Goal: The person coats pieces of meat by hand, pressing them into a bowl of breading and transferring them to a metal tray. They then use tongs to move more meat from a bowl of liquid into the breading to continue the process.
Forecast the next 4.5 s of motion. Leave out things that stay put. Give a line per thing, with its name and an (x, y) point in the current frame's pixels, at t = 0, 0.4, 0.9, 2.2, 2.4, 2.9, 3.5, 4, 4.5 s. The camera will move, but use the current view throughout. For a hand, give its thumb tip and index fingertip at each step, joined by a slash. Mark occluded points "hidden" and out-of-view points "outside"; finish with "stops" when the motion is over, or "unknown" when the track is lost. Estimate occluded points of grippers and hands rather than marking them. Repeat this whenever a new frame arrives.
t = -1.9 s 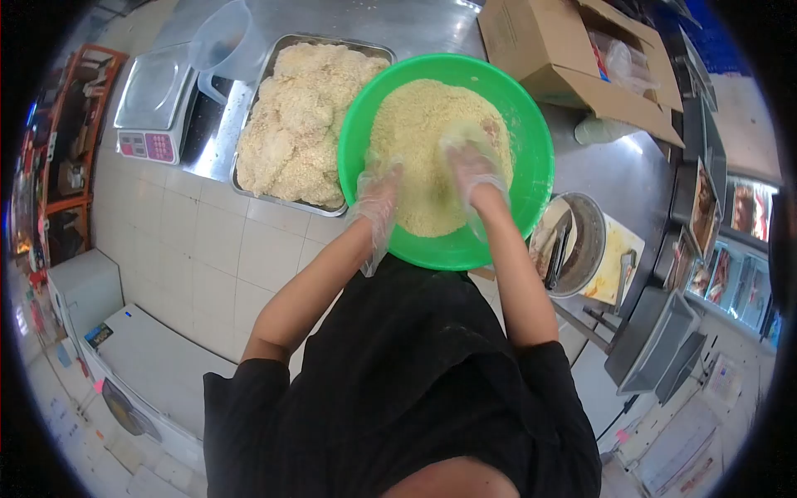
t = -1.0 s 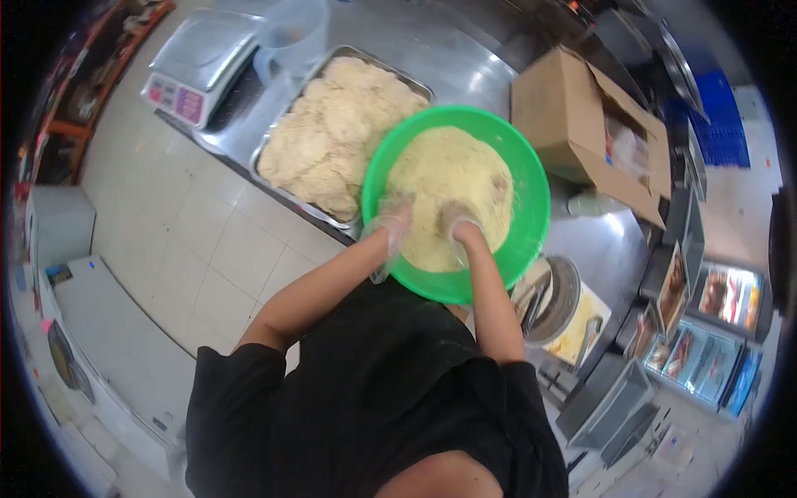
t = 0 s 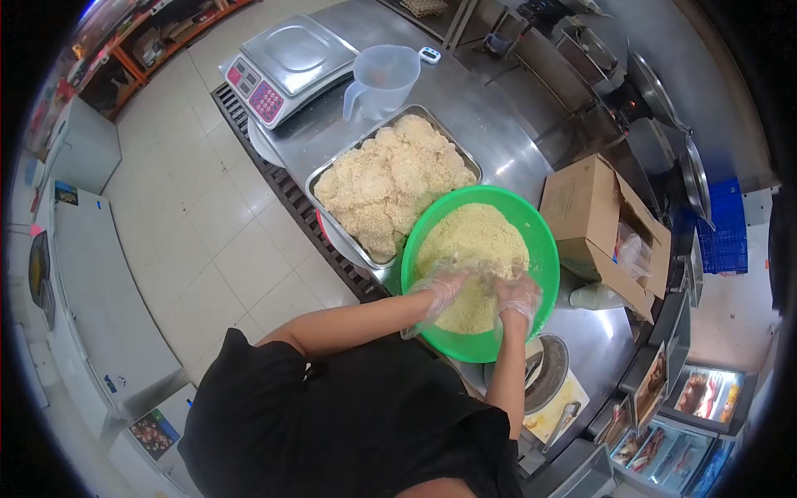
breaded meat cutlet: (488, 270) (489, 269) (437, 160) (450, 153) (450, 153) hidden hidden hidden hidden
left hand: (471, 265)/(457, 258) (482, 248)/(497, 254) (450, 134)/(447, 130) (464, 268)/(444, 260) (488, 246)/(490, 256) (475, 248)/(468, 248) (447, 261)/(444, 269) (448, 245)/(462, 257) (433, 254)/(442, 264)
right hand: (493, 274)/(519, 268) (512, 257)/(520, 262) (453, 168)/(450, 173) (490, 290)/(470, 283) (522, 282)/(508, 272) (494, 270)/(505, 260) (493, 281)/(480, 284) (481, 255)/(477, 260) (477, 260)/(479, 260)

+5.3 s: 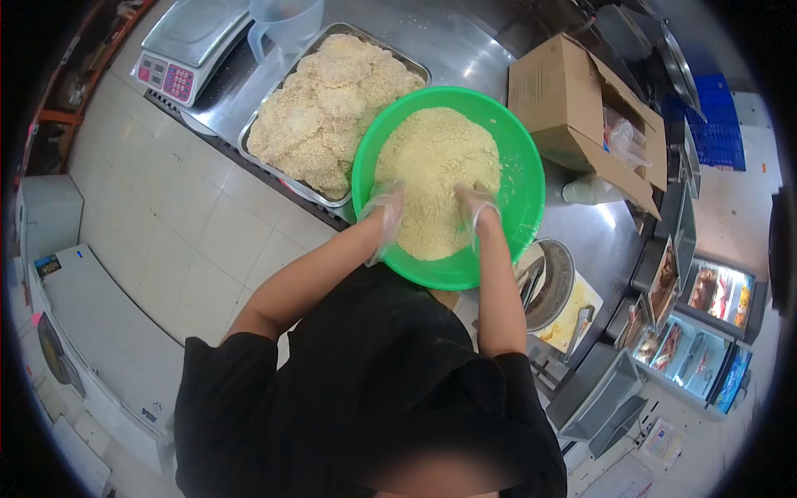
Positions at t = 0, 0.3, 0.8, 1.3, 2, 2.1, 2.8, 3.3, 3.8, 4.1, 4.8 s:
breaded meat piece: hidden (459, 183) (461, 193) (457, 199) (375, 50) (365, 57) hidden hidden hidden hidden hidden
metal tongs with black grips: (532, 281) (532, 281) (532, 281) (532, 281) (532, 281) (532, 281) (545, 280) (546, 298) (543, 291) (568, 301) (581, 312)
pink raw meat piece: hidden hidden hidden hidden hidden hidden (523, 265) (523, 265) (524, 267) (545, 278) (564, 279)
left hand: (407, 182)/(418, 189) (407, 182)/(414, 189) (427, 186)/(425, 193) (448, 180)/(445, 186) (402, 32)/(385, 37) (369, 37)/(359, 40) (449, 94)/(431, 60) (436, 227)/(444, 185) (433, 227)/(443, 183) unknown
right hand: (460, 183)/(472, 181) (448, 192)/(467, 174) (462, 201)/(480, 176) (474, 204)/(491, 194) (446, 230)/(472, 205) (447, 230)/(472, 206) (537, 288)/(548, 288) (551, 323)/(551, 316) (549, 301)/(550, 311) (578, 321)/(581, 315) (581, 337)/(593, 328)

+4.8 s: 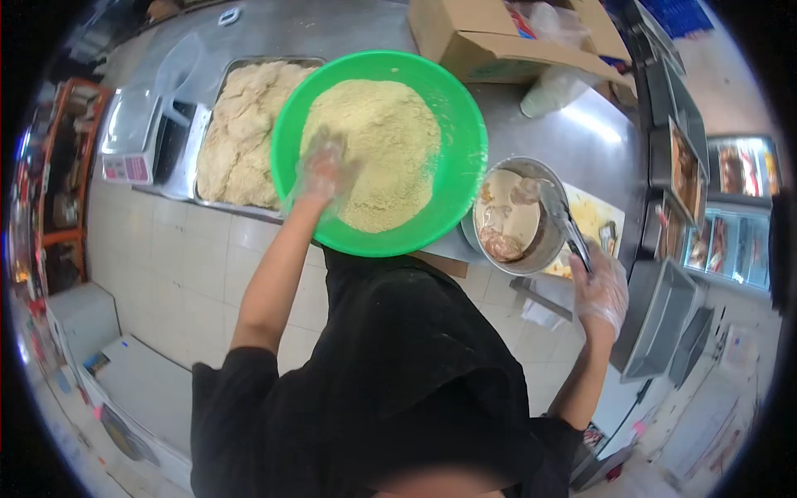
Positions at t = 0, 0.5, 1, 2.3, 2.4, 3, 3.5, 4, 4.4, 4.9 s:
metal tongs with black grips: (567, 224) (526, 163) (373, 144) (516, 214) (521, 208) (514, 206) (551, 222) (566, 220) (462, 143) (545, 201)
pink raw meat piece: (527, 192) (459, 128) (340, 114) (341, 145) stops
battered raw meat piece: hidden hidden hidden (493, 197) (493, 197) (492, 189) (519, 181) (528, 181) (399, 143) (384, 142)
left hand: (361, 161)/(341, 131) (429, 198)/(419, 164) (426, 216)/(410, 191) (397, 219)/(394, 188) (398, 215)/(395, 184) (397, 214)/(394, 184) (398, 214)/(393, 185) (408, 203)/(387, 176) (432, 216)/(420, 199) (393, 229)/(384, 209)
right hand: (576, 255)/(594, 239) (553, 200)/(573, 172) (394, 156)/(395, 128) (532, 245)/(537, 241) (539, 233)/(544, 228) (522, 220)/(531, 234) (558, 248)/(573, 236) (571, 252)/(585, 240) (489, 166)/(500, 147) (559, 234)/(564, 210)

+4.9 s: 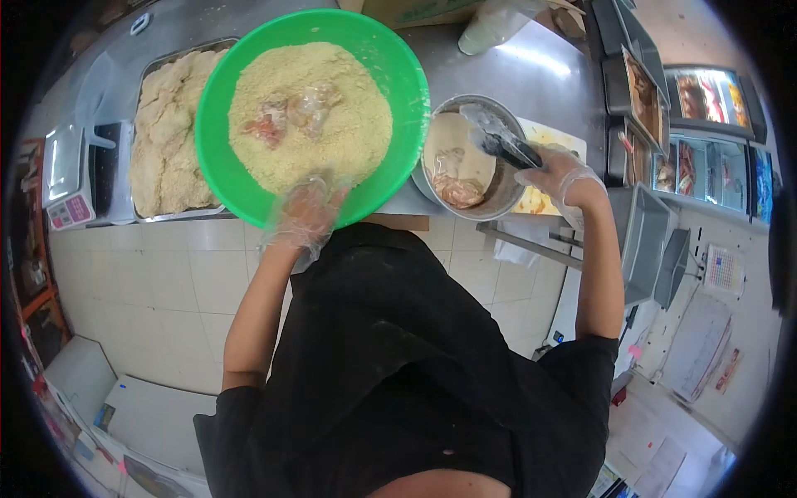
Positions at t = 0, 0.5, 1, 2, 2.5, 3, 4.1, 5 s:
metal tongs with black grips: (501, 137) (479, 165) (472, 160) (505, 160) (420, 146) (480, 147) (478, 181) (502, 145)
battered raw meat piece: (448, 162) (448, 162) (448, 165) (470, 135) (363, 130) (300, 155) stops
raw meat piece: (461, 192) (461, 192) (461, 192) (461, 192) (461, 192) (461, 192) (441, 178) hidden
left hand: (339, 197)/(325, 178) (335, 193)/(325, 173) (336, 190)/(322, 168) (349, 176)/(328, 156) (288, 191)/(280, 168) (286, 187)/(277, 170) (297, 183)/(285, 171) (290, 182)/(275, 166)
right hand: (523, 171)/(524, 145) (522, 172)/(514, 166) (507, 148)/(504, 138) (537, 192)/(548, 172) (472, 174)/(478, 138) (516, 171)/(511, 136) (488, 173)/(504, 192) (510, 155)/(519, 148)

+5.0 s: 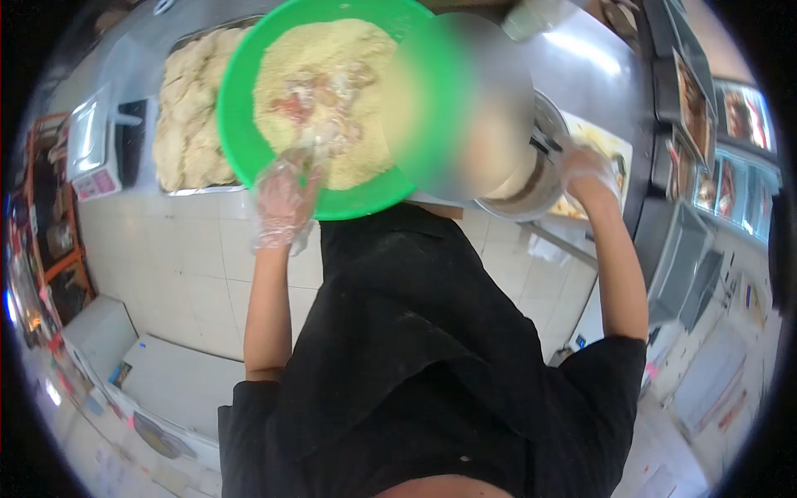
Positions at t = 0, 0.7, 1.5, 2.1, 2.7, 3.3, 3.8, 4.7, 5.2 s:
metal tongs with black grips: (543, 141) (514, 156) stops
battered raw meat piece: (329, 134) (329, 134) (331, 139) (334, 143) hidden hidden hidden (342, 117) (351, 114)
left hand: (312, 165)/(298, 147) (300, 148)/(333, 139) (246, 116)/(284, 115) (318, 122)/(312, 124) (282, 115)/(286, 126) (294, 127)/(296, 143) (283, 118)/(292, 126) (307, 118)/(298, 122) (296, 113)/(290, 104)
right hand: (551, 153)/(561, 146) (370, 101)/(363, 120) (376, 91)/(347, 105) (320, 118)/(340, 119) (342, 138)/(345, 129) (328, 176)/(352, 168) (319, 134)/(330, 128) (331, 131)/(359, 108) (389, 131)/(410, 105)

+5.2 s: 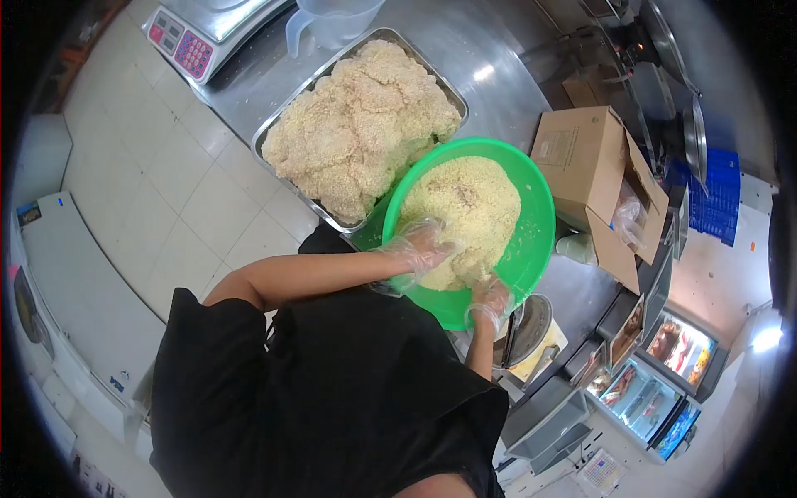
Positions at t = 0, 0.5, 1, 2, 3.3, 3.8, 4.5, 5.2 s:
pink raw meat piece: (467, 195) (467, 195) (467, 195) (467, 195) (457, 225) (469, 202) hidden hidden
battered raw meat piece: (471, 264) (482, 246) (418, 109) (470, 109) hidden hidden hidden hidden
left hand: (454, 244)/(441, 218) (468, 241)/(458, 220) (410, 91)/(406, 90) (468, 179)/(486, 152) (456, 223)/(440, 222) (448, 192)/(433, 185) (449, 173)/(438, 173) (436, 190)/(420, 191)
right hand: (471, 280)/(490, 271) (490, 261)/(510, 253) (434, 116)/(454, 124) (463, 200)/(476, 186) (454, 233)/(465, 214) (504, 206)/(522, 192) (505, 195)/(500, 196) (483, 182)/(482, 183)

